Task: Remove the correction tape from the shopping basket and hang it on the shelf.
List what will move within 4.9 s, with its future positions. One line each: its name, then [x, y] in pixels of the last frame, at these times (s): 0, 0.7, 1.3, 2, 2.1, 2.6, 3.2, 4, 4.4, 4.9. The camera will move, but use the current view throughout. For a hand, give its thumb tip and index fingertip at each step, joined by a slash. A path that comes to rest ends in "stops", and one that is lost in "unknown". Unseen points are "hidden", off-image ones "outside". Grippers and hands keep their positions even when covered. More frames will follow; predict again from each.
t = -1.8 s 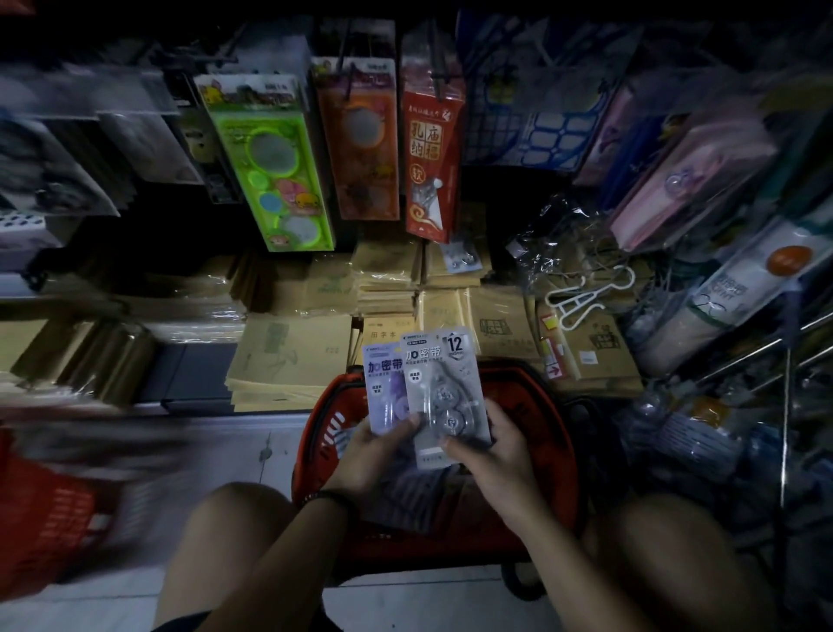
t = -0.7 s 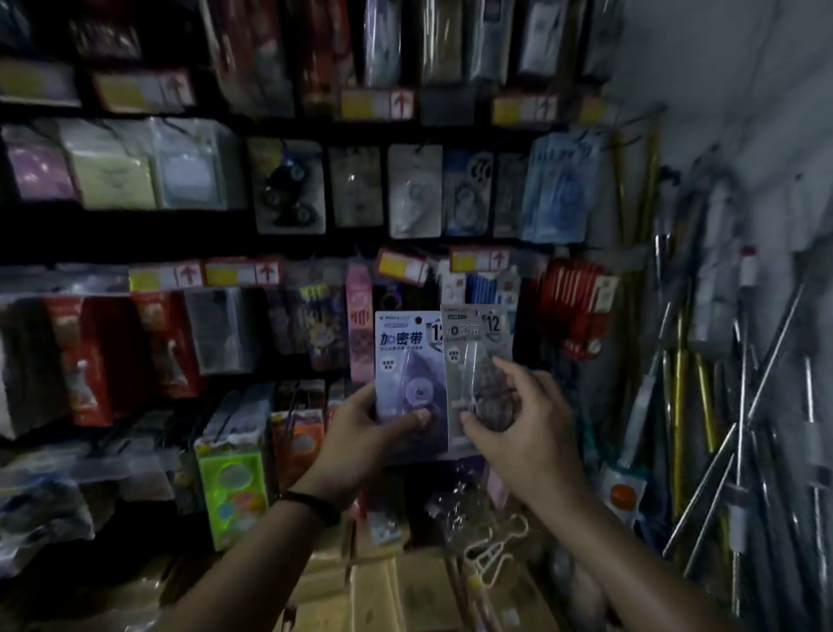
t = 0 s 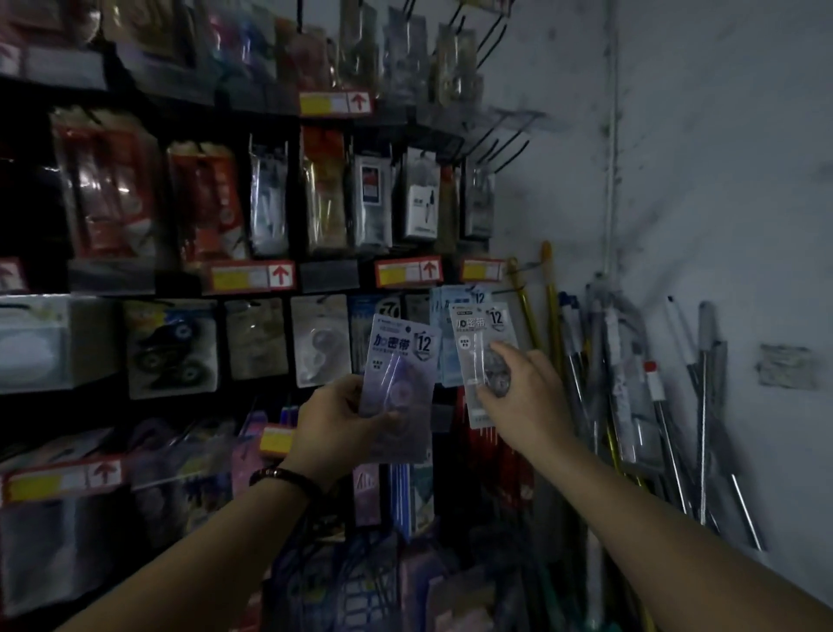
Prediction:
gray correction tape pack: [485, 364] [480, 332] [480, 329] [470, 334] [468, 334] [487, 327] hidden hidden hidden hidden
purple correction tape pack: [398, 388] [414, 365] [416, 368] [414, 368] [415, 367] [445, 359] [483, 345] [468, 336] [464, 336] [438, 397]
left hand: [403, 419]/[387, 404] [415, 394]/[401, 377] [417, 398]/[405, 378] [419, 396]/[408, 379] [420, 395]/[408, 378] [449, 386]/[439, 371] [416, 389]/[420, 385] [405, 399]/[405, 398] [371, 441]/[376, 438] outside
right hand: [479, 383]/[496, 337] [469, 349]/[484, 311] [469, 339]/[486, 303] [473, 352]/[479, 316] [474, 356]/[478, 319] [444, 395]/[468, 342] [481, 370]/[496, 329] [468, 358]/[475, 322] [466, 374]/[468, 348] outside

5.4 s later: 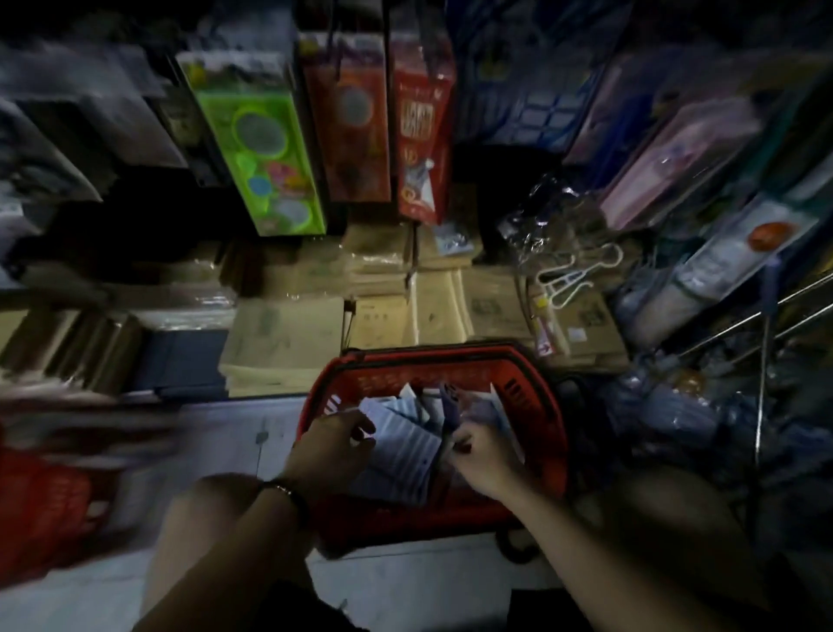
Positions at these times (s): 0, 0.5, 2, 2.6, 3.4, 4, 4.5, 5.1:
light blue correction tape pack: hidden hidden [441, 389] [482, 360] [601, 331] [782, 119] hidden hidden
purple correction tape pack: [394, 451] [384, 433] [393, 400] [406, 377] [495, 333] [583, 95] outside hidden
left hand: [365, 446]/[368, 437] [358, 459]/[356, 455] [391, 402]/[402, 398] [416, 382]/[421, 373] [549, 327]/[538, 316] [694, 115]/[658, 98] unknown
right hand: [446, 455]/[451, 458] [406, 470]/[427, 447] [430, 383]/[422, 380] [494, 346]/[489, 335] [590, 277]/[572, 269] [799, 15]/outside outside unknown

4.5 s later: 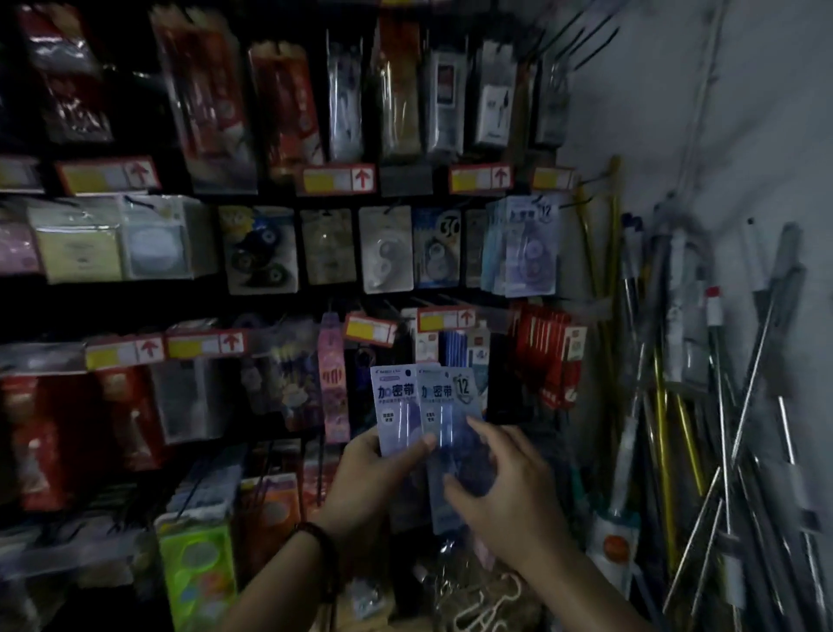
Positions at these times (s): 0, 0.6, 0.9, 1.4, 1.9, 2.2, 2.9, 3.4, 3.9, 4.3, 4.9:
light blue correction tape pack: [454, 446] [550, 272] [552, 247] [545, 247] [527, 244] [541, 232] hidden hidden hidden hidden hidden
purple correction tape pack: [398, 437] [457, 299] [471, 275] [477, 276] [483, 271] [497, 268] [545, 250] [542, 246] [531, 250] [529, 248] hidden
left hand: [431, 438]/[426, 437] [466, 297]/[454, 291] [480, 274]/[465, 266] [487, 271]/[472, 267] [493, 264]/[478, 262] [503, 265]/[494, 267] [482, 285]/[485, 278] [480, 291]/[485, 282] [477, 296]/[481, 295] [466, 329]/[470, 327] outside
right hand: [447, 475]/[468, 409] [543, 292]/[559, 261] [543, 265]/[559, 233] [535, 261]/[549, 232] [524, 270]/[528, 246] [509, 271]/[523, 245] [534, 271]/[556, 223] [532, 263]/[551, 219] [525, 269]/[538, 230] [518, 298]/[521, 275] outside

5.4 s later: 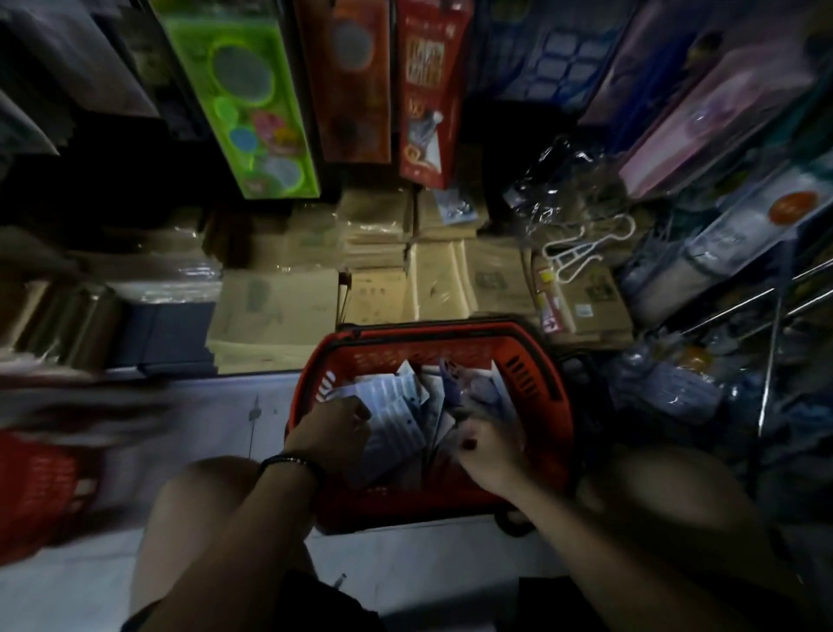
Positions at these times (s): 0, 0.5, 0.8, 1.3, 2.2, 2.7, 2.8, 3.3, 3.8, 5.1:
light blue correction tape pack: [384, 424] [378, 422] [375, 423] [395, 414] [452, 363] [429, 345] [429, 340] [430, 348] [476, 293] hidden
light blue correction tape pack: hidden hidden hidden hidden [374, 386] [383, 395] [385, 392] [349, 367] [389, 306] hidden
left hand: [366, 425]/[371, 414] [363, 438]/[362, 436] [367, 448]/[366, 434] [378, 446]/[371, 424] [386, 382]/[390, 376] [384, 365]/[412, 365] [386, 363]/[415, 365] [353, 345]/[364, 341] [445, 308]/[450, 279] unknown
right hand: [453, 451]/[452, 454] [388, 412]/[414, 407] [386, 412]/[415, 406] [423, 410]/[421, 411] [489, 328]/[494, 353] [473, 302]/[431, 318] [442, 339]/[411, 340] [434, 329]/[435, 322] [466, 328]/[500, 242] unknown

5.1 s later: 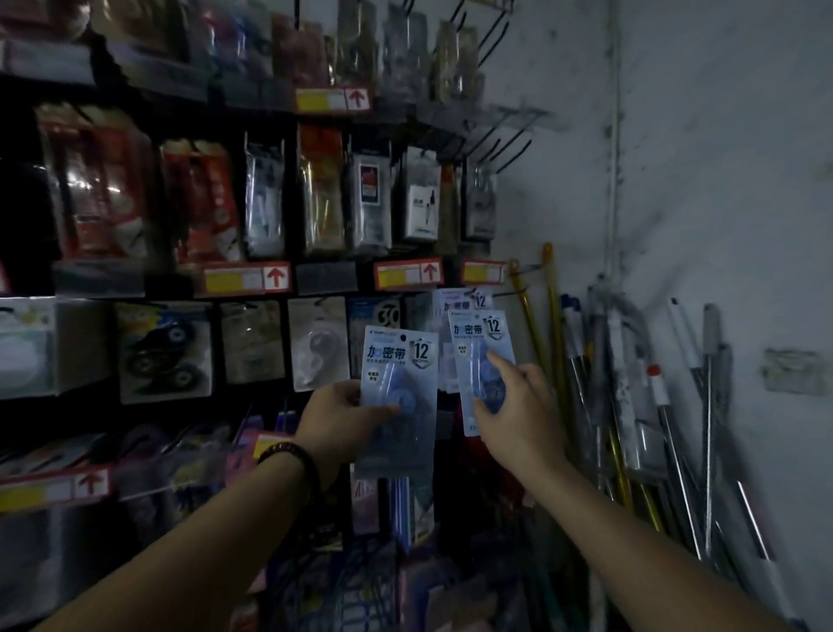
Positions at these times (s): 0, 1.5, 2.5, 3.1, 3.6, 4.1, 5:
light blue correction tape pack: [484, 371] [487, 330] hidden hidden hidden hidden hidden
light blue correction tape pack: [397, 404] [448, 373] [482, 339] [465, 338] [455, 353] stops
left hand: [402, 406]/[393, 400] [446, 375]/[439, 366] [413, 406]/[415, 401] [395, 431]/[395, 433] outside outside outside
right hand: [477, 397]/[494, 349] [439, 408]/[462, 351] [477, 358]/[487, 316] [459, 377]/[470, 336] [416, 522]/[419, 509] outside outside

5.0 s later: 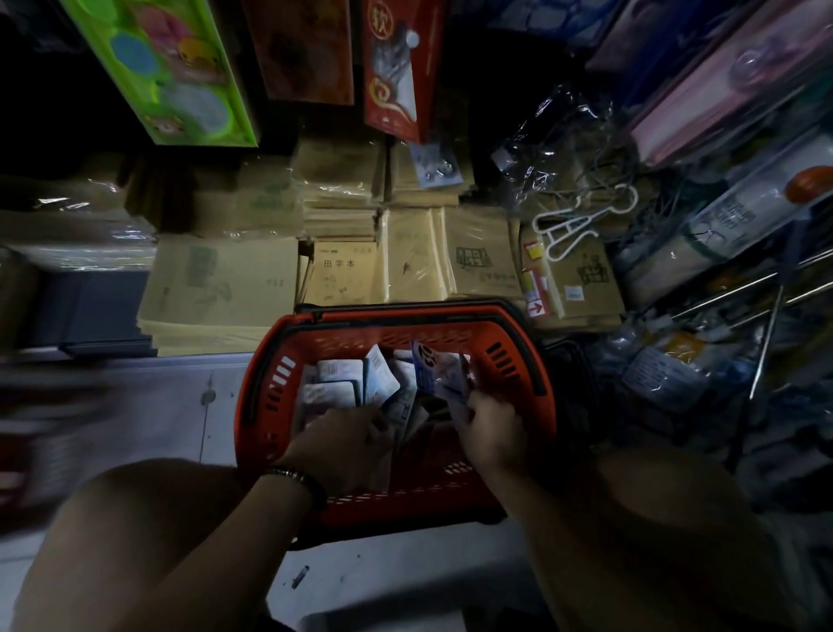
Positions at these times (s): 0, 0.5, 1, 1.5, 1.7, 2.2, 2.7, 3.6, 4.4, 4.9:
blue 30 m pack with purple correction tape: hidden [380, 397] [373, 368] [368, 373] [367, 373] [350, 379] [400, 386] hidden hidden hidden
blue 30 m pack with pale correction tape: [442, 375] [458, 396] [446, 379] [444, 383] [442, 387] [439, 382] [463, 387] hidden hidden hidden
left hand: [392, 433]/[387, 430] [398, 422]/[392, 420] [362, 402]/[356, 378] [341, 351]/[349, 349] [351, 373]/[351, 361] [338, 357]/[341, 360] [394, 336]/[418, 345] unknown
right hand: [465, 405]/[470, 405] [398, 447]/[403, 460] [447, 395]/[459, 381] [452, 397]/[443, 365] [445, 409]/[444, 374] [440, 386]/[442, 373] [462, 408]/[471, 365] unknown

